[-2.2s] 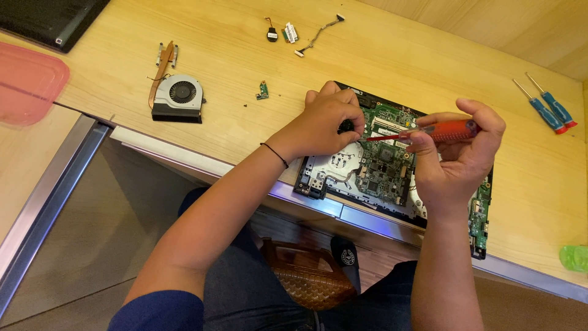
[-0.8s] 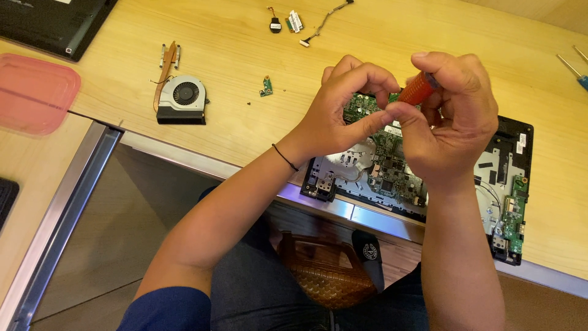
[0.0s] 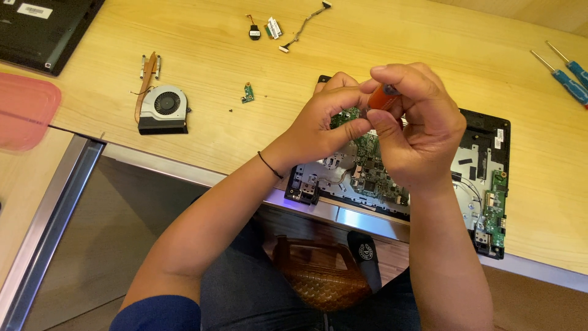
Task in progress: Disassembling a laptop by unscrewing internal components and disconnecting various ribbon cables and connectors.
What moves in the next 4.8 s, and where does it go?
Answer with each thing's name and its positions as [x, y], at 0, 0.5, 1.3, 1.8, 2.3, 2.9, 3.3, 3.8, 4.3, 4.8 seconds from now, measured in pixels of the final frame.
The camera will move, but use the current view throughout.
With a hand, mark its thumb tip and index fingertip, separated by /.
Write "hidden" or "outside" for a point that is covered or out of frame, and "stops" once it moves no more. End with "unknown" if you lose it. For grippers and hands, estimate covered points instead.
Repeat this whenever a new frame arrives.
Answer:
right hand: [370, 104]/[379, 75] [363, 104]/[389, 82] [367, 95]/[383, 86] [360, 105]/[383, 83] [365, 100]/[390, 79] [374, 106]/[377, 76] [360, 102]/[385, 81] [370, 97]/[389, 80] [363, 109]/[388, 82] [366, 108]/[387, 86]

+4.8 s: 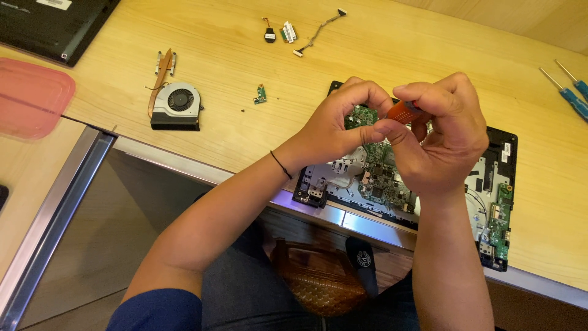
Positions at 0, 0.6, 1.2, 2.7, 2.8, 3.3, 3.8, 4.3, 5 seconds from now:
red-handled screwdriver: [401, 113] [393, 111] [397, 109] [386, 110] [380, 117] [390, 119] [402, 120] [364, 136] [365, 137]
left hand: [388, 131]/[387, 117] [380, 121]/[395, 98] [394, 141]/[388, 109] [386, 138]/[369, 121] [390, 143]/[370, 128] [388, 137]/[377, 133] [375, 124]/[395, 114] [368, 125]/[364, 141] [387, 141]/[381, 130]
right hand: [379, 115]/[402, 95] [393, 116]/[399, 83] [380, 114]/[397, 86] [400, 112]/[384, 113] [414, 134]/[398, 126] [402, 138]/[399, 128] [416, 123]/[395, 105] [394, 133]/[376, 119] [397, 131]/[398, 116]

